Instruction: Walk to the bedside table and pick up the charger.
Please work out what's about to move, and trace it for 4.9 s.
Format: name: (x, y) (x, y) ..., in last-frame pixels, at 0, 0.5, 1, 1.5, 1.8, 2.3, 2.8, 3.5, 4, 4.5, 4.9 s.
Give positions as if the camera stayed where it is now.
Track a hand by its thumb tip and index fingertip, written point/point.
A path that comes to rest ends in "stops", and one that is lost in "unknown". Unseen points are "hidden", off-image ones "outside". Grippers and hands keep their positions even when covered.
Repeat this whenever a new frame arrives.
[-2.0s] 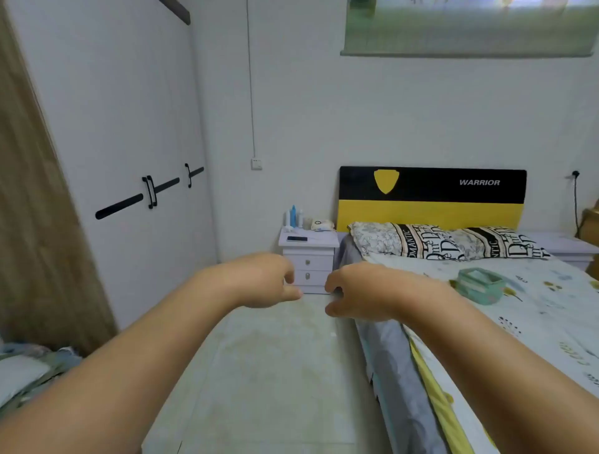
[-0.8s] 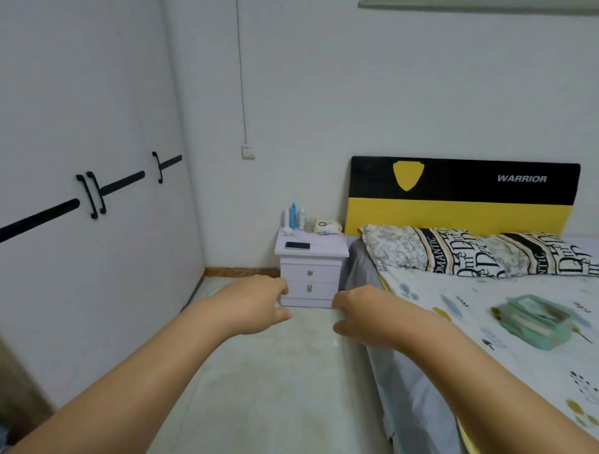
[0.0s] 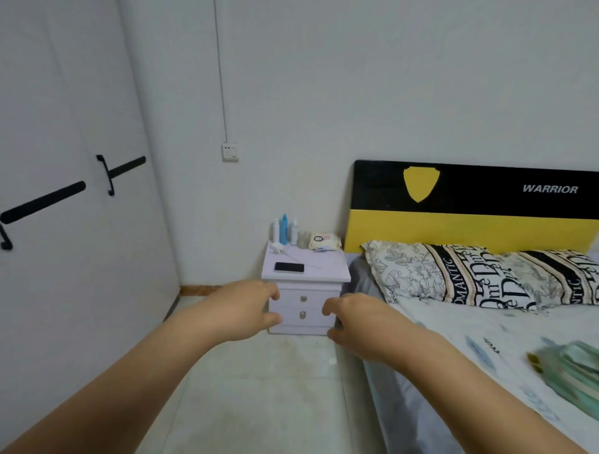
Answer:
white charger plug: (277, 247) (277, 247) (277, 247) (277, 247) (277, 247) (277, 247) (277, 247) (277, 247) (277, 247) (275, 244) (268, 212)
white charging cable: (298, 260) (298, 260) (298, 260) (298, 260) (298, 260) (298, 260) (298, 260) (298, 260) (298, 260) (317, 256) (299, 221)
left hand: (283, 312)/(278, 293) (294, 259)/(289, 253) (304, 218)/(298, 217) (280, 188)/(277, 187) (276, 184)/(274, 183) (270, 179)/(266, 179) (253, 182)/(251, 183) (256, 218)/(255, 221) (260, 242)/(261, 245) (259, 241)/(261, 243) (264, 216)/(266, 214)
right hand: (326, 323)/(320, 302) (326, 263)/(324, 258) (321, 220)/(318, 219) (290, 190)/(289, 190) (287, 185)/(286, 186) (278, 180)/(276, 180) (262, 182)/(262, 185) (271, 223)/(271, 226) (274, 245)/(282, 244) (271, 245)/(279, 243) (264, 212)/(269, 213)

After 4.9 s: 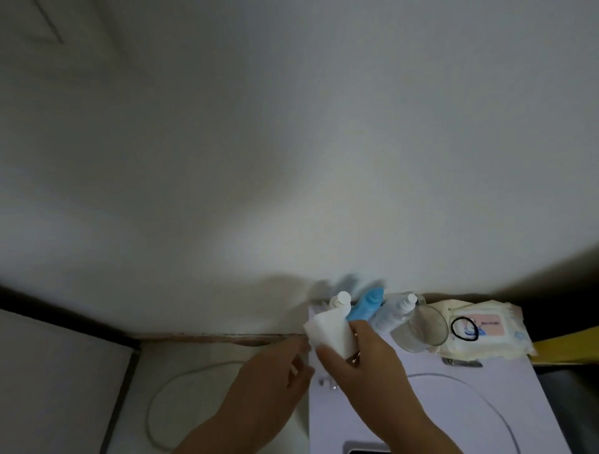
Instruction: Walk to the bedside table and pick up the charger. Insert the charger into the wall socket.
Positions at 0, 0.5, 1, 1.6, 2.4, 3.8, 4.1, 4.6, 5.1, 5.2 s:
white charger plug: (330, 332) (219, 235) outside outside outside outside outside outside outside outside
white charging cable: (482, 398) (301, 418) (7, 340) (20, 272) (75, 263) (101, 252) (117, 266) (114, 271) (150, 258) (153, 258)
left hand: (315, 362)/(324, 358) (238, 288)/(230, 204) unknown
right hand: (316, 344)/(333, 331) (200, 251)/(221, 271) outside outside outside unknown

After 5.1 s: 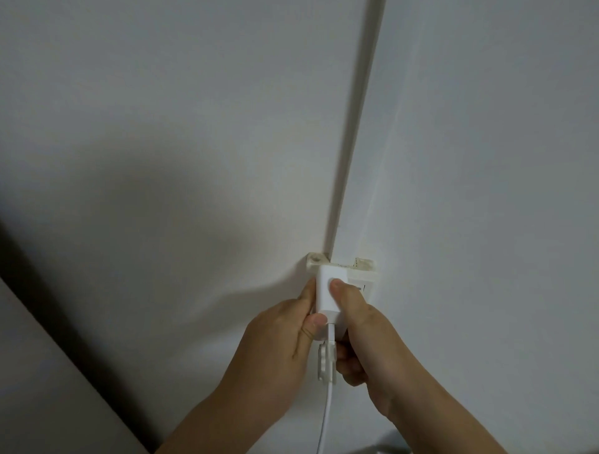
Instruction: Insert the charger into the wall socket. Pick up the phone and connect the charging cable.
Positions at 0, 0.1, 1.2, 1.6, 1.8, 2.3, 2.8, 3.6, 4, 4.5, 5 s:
white charging cable: (327, 412) (323, 411) (302, 414) outside outside outside outside outside outside outside outside
left hand: (318, 301)/(331, 269) (318, 299)/(332, 283) (313, 313)/(317, 330) (284, 385)/(297, 383) (273, 438)/(285, 435) outside outside outside outside outside outside
right hand: (327, 281)/(326, 352) (326, 281)/(321, 344) (338, 280)/(319, 343) (338, 380)/(321, 391) (345, 451)/(330, 448) outside outside outside outside outside outside

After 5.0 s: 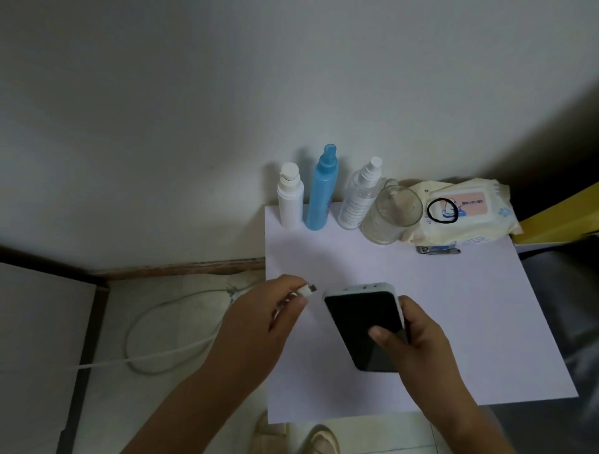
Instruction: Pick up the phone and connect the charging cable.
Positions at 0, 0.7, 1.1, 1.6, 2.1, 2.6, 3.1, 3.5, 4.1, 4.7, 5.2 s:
white charging cable: (159, 355) (140, 405) (151, 386) (168, 401) (289, 397) (285, 416) (283, 419) (284, 412) (279, 416) (275, 415) (267, 388)
black smartphone in a white case: (367, 328) (394, 277) (399, 267) (402, 267) (394, 285) (373, 303) (372, 310) (372, 306) (372, 307) (367, 307) (354, 315)
left hand: (304, 293)/(314, 289) (323, 305)/(338, 325) (328, 306)/(341, 323) (334, 309)/(344, 312) (324, 300)/(351, 318) (317, 307)/(350, 301) (313, 311)/(347, 304) (315, 306)/(352, 302) (316, 307)/(350, 297) (311, 309)/(346, 300) (307, 303)/(336, 313)
right hand: (370, 331)/(369, 325) (412, 266)/(402, 263) (413, 258)/(409, 241) (416, 259)/(413, 241) (408, 270)/(396, 254) (402, 294)/(376, 279) (410, 323)/(389, 307) (406, 317)/(384, 295) (406, 322)/(385, 298) (397, 321)/(385, 311) (372, 321)/(352, 328)

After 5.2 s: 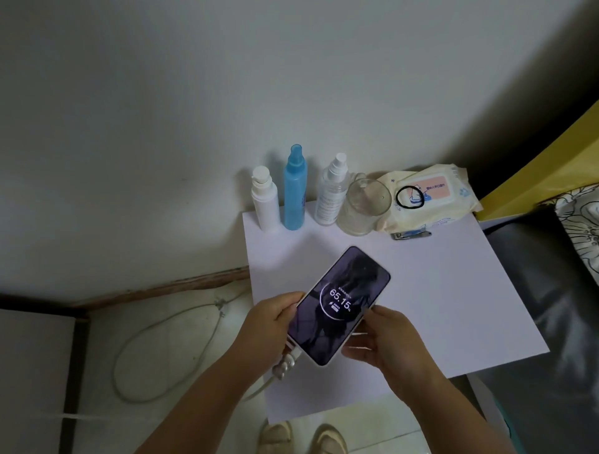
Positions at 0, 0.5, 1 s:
white charging cable: (262, 388) (157, 401) (145, 402)
black smartphone in a white case: (339, 305) (328, 311) (325, 309)
left hand: (293, 300)/(321, 305) (292, 312)/(303, 314) (278, 300)/(286, 301)
right hand: (357, 308)/(338, 318) (351, 331)/(338, 333) (358, 335)/(355, 344)

